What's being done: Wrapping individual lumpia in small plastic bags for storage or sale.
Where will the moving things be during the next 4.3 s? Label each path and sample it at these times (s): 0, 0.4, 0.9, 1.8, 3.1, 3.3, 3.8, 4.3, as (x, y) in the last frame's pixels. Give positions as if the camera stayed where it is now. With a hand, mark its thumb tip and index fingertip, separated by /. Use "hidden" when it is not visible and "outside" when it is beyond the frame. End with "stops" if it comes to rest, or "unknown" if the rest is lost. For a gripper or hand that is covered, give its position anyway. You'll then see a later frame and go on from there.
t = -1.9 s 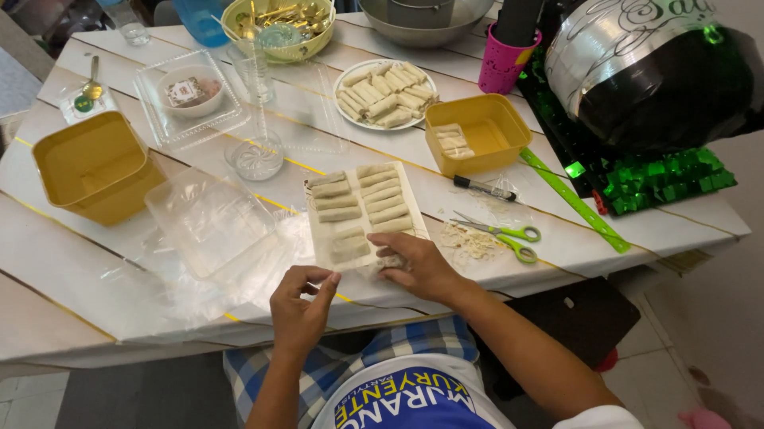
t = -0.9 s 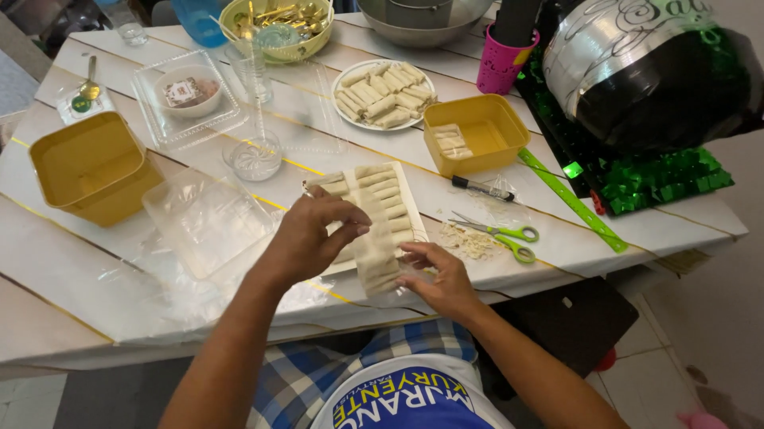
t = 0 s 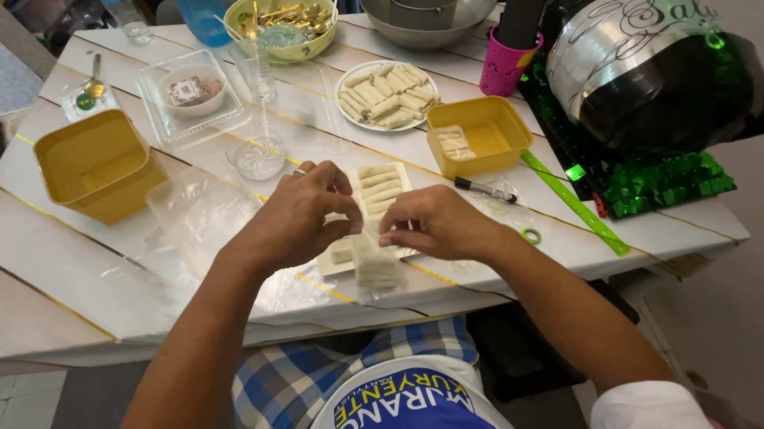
small clear plastic bag of lumpia: (375, 263) (363, 262) (353, 263) (349, 265) (358, 265) (355, 267) stops
single lumpia roll: hidden hidden hidden hidden (374, 182) (367, 189) (363, 211) (363, 232)
left hand: (353, 228)/(353, 227) (338, 230)/(334, 229) (327, 231)/(326, 228) (330, 226)/(330, 224) (343, 225)/(343, 226) stops
right hand: (381, 239)/(383, 232) (368, 238)/(383, 235) (397, 199)/(394, 188) (397, 215)/(388, 207) (373, 203)/(368, 169) (367, 207)/(358, 177) (364, 230)/(362, 203) (365, 236)/(368, 221)

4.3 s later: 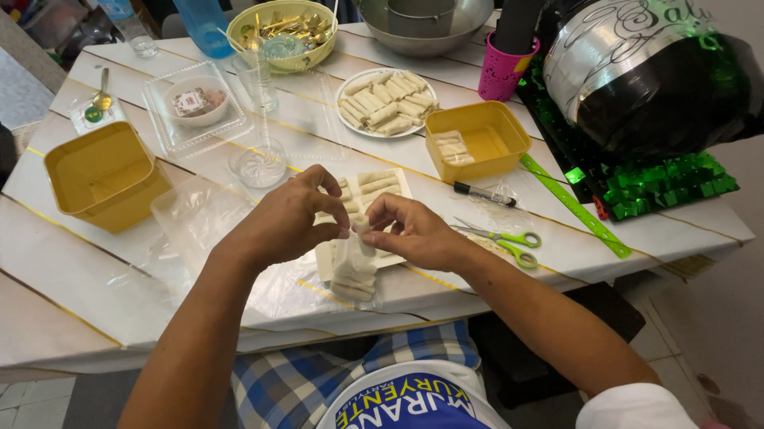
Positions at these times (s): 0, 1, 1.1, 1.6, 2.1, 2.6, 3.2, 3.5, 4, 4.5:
single lumpia roll: (362, 236) (354, 247) (351, 248) (353, 251) (367, 233) (371, 234) (370, 247) (370, 245) (365, 237) (367, 239)
left hand: (341, 233)/(341, 231) (345, 229)/(338, 227) (345, 229)/(337, 228) (338, 234)/(336, 232) (333, 235)/(335, 234) (345, 247)/(347, 238) (346, 236)/(348, 232) (345, 232)/(345, 232) (344, 214)/(346, 211) (362, 206)/(366, 201)
right hand: (364, 241)/(366, 226) (359, 268)/(356, 238) (359, 268)/(355, 238) (367, 258)/(361, 245) (382, 219)/(379, 223) (389, 216)/(379, 225) (398, 238)/(400, 246) (398, 255)/(403, 243) (398, 218)/(401, 218) (392, 233)/(397, 228)

